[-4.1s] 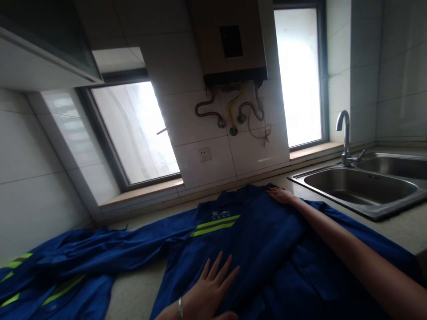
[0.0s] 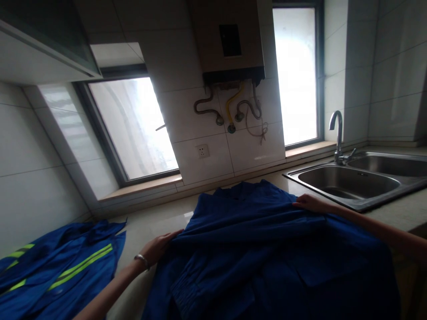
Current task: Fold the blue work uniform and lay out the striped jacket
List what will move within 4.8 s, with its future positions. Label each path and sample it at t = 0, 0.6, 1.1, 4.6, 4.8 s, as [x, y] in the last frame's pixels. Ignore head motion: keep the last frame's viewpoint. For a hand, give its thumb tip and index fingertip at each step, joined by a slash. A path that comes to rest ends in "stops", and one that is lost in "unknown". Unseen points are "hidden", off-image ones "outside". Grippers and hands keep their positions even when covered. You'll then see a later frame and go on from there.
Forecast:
blue work uniform: [257, 249] [255, 249] [255, 251] [250, 231] [251, 232]
left hand: [168, 241]/[182, 230] [179, 251]/[185, 251] [176, 250]/[183, 252] [174, 212]/[169, 221] [176, 232]/[172, 241]
right hand: [294, 203]/[303, 209] [295, 206]/[301, 211] [311, 245]/[297, 241] unknown

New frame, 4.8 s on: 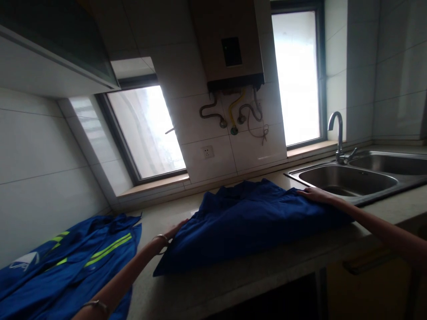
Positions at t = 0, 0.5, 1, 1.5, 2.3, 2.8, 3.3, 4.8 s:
blue work uniform: [250, 225] [258, 252] [251, 239] [247, 233] [248, 233] [248, 233] [249, 234] [251, 247]
right hand: [299, 191]/[307, 198] [319, 212]/[326, 214] [311, 177]/[311, 175] [287, 189]/[290, 190] [260, 236]/[253, 222] [334, 203]/[330, 199] unknown

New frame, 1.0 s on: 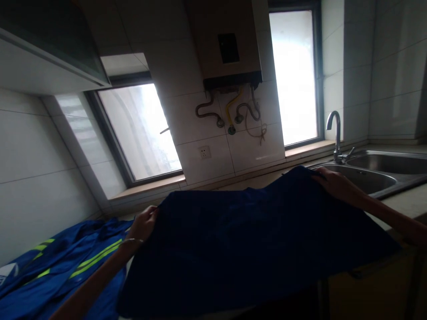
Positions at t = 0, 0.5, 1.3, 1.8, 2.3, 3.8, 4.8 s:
blue work uniform: [250, 244] [246, 236] [247, 238] [247, 238] [248, 238] [250, 252] [260, 260]
left hand: [161, 210]/[163, 212] [181, 224]/[183, 224] [227, 249]/[226, 233] [152, 262]/[152, 258] [152, 268]/[152, 274] [227, 216]/[225, 207] [231, 229]/[227, 218]
right hand: [312, 178]/[312, 175] [287, 190]/[289, 191] [260, 241]/[252, 226] [335, 204]/[331, 200] unknown

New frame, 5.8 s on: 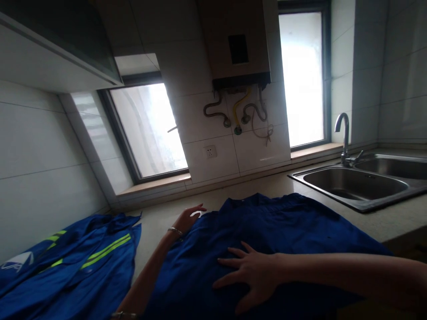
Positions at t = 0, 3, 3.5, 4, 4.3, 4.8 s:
blue work uniform: [264, 253] [367, 202] stops
blue jacket with neon stripes: [92, 265] [92, 265] [92, 265] [106, 263] [114, 263] [194, 243]
left hand: [203, 213]/[206, 210] [192, 232]/[188, 226] [165, 237]/[160, 228] unknown

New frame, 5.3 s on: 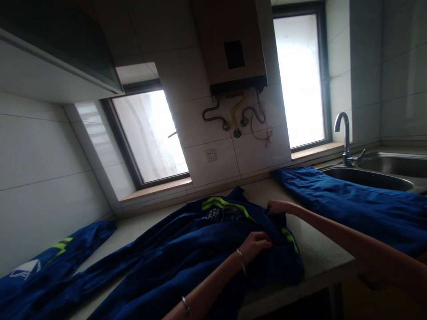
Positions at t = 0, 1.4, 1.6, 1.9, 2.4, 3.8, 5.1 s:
blue jacket with neon stripes: [204, 253] [227, 253] [238, 255] [250, 258] [252, 246] [246, 254] [261, 261]
left hand: [271, 244]/[271, 244] [214, 196]/[214, 193] [211, 208]/[212, 193] [213, 225]/[208, 224] [210, 186]/[201, 179] [237, 229]/[232, 231] [218, 249]/[216, 232]

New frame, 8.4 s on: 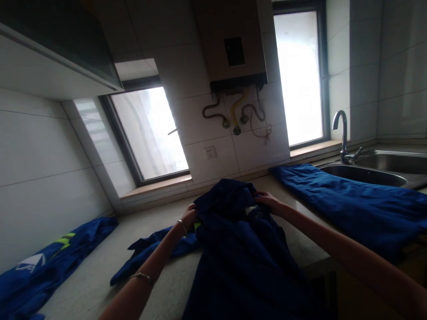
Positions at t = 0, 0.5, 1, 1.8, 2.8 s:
blue jacket with neon stripes: [237, 253] [243, 238] [244, 246] [243, 230] [236, 231]
right hand: [254, 197]/[254, 193] [286, 146]/[280, 145] [246, 230]/[249, 217] [262, 197]/[259, 193] [284, 251]/[269, 240]

